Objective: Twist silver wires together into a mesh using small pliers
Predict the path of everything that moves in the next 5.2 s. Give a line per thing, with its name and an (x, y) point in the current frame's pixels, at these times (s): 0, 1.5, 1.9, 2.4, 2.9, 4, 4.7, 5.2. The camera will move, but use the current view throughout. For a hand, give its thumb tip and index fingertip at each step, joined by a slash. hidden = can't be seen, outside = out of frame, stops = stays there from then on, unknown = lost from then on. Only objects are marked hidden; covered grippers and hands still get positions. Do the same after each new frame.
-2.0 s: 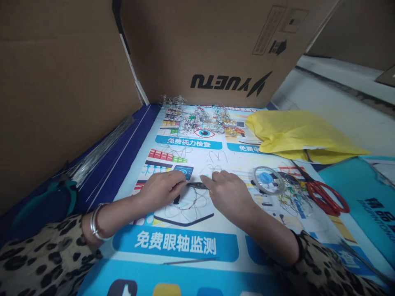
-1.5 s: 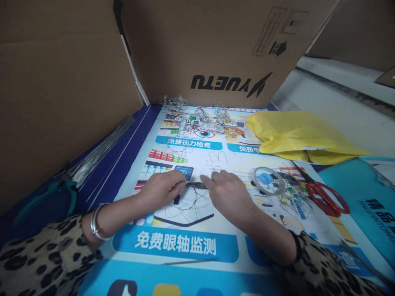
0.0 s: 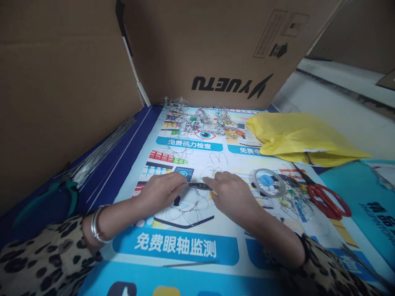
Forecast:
left hand: (183, 185)/(184, 187) (185, 184)/(184, 187) (183, 183)/(184, 186) (185, 183)/(184, 186) (186, 183)/(184, 185) (185, 182)/(184, 184) (183, 179)/(186, 178) (177, 174)/(181, 173)
right hand: (216, 189)/(206, 183) (213, 187)/(206, 183) (213, 186)/(204, 182) (215, 187)/(203, 181) (214, 188)/(204, 179) (216, 186)/(204, 180) (215, 188)/(203, 178) (215, 184)/(204, 175)

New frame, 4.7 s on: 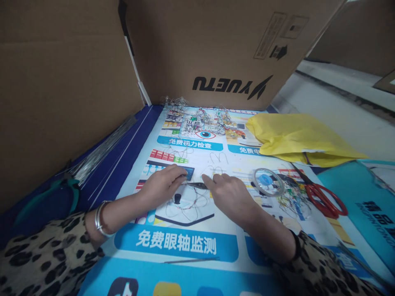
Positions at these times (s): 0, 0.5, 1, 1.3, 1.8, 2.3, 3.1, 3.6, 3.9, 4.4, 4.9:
small yellow-handled pliers: (206, 186) (208, 184) (203, 186) (203, 186) (204, 186) (204, 186) (232, 173) (241, 173) (237, 175) (239, 175) (206, 205)
flower-shaped silver wire mesh: (186, 198) (183, 199) (184, 201) (184, 202) (184, 202) (183, 202) (183, 197) (178, 191) stops
left hand: (184, 178)/(187, 177) (178, 173)/(181, 171) (171, 190)/(176, 188) (171, 195)/(175, 191) (168, 190)/(174, 186) (169, 191)/(182, 183) (179, 204)/(187, 185) (173, 195)/(179, 175) (170, 195)/(179, 180) (162, 191)/(174, 183) (176, 231)/(186, 200)
right hand: (215, 186)/(204, 177) (215, 183)/(204, 174) (209, 185)/(200, 176) (212, 187)/(202, 178) (213, 187)/(202, 178) (213, 187)/(202, 178) (240, 177)/(235, 175) (249, 176)/(245, 176) (245, 178)/(241, 179) (251, 178)/(244, 179) (217, 203)/(204, 194)

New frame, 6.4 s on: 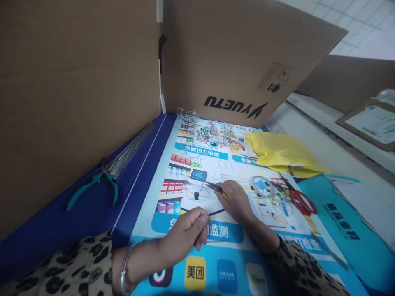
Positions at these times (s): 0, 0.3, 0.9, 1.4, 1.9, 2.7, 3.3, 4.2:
small yellow-handled pliers: (220, 191) (222, 187) (221, 187) (220, 185) (223, 186) (234, 174) (225, 166) (222, 166)
left hand: (207, 213)/(210, 226) (208, 218)/(208, 234) (210, 223)/(208, 237) (209, 221)/(209, 235) (211, 221)/(207, 237) (216, 227)/(212, 240) (216, 228)/(210, 243) (216, 236)/(210, 248)
right hand: (217, 192)/(216, 186) (220, 189)/(218, 182) (217, 189)/(217, 181) (217, 189)/(217, 181) (221, 189)/(219, 181) (232, 176)/(231, 166) (222, 167)/(222, 161) (221, 168)/(220, 163)

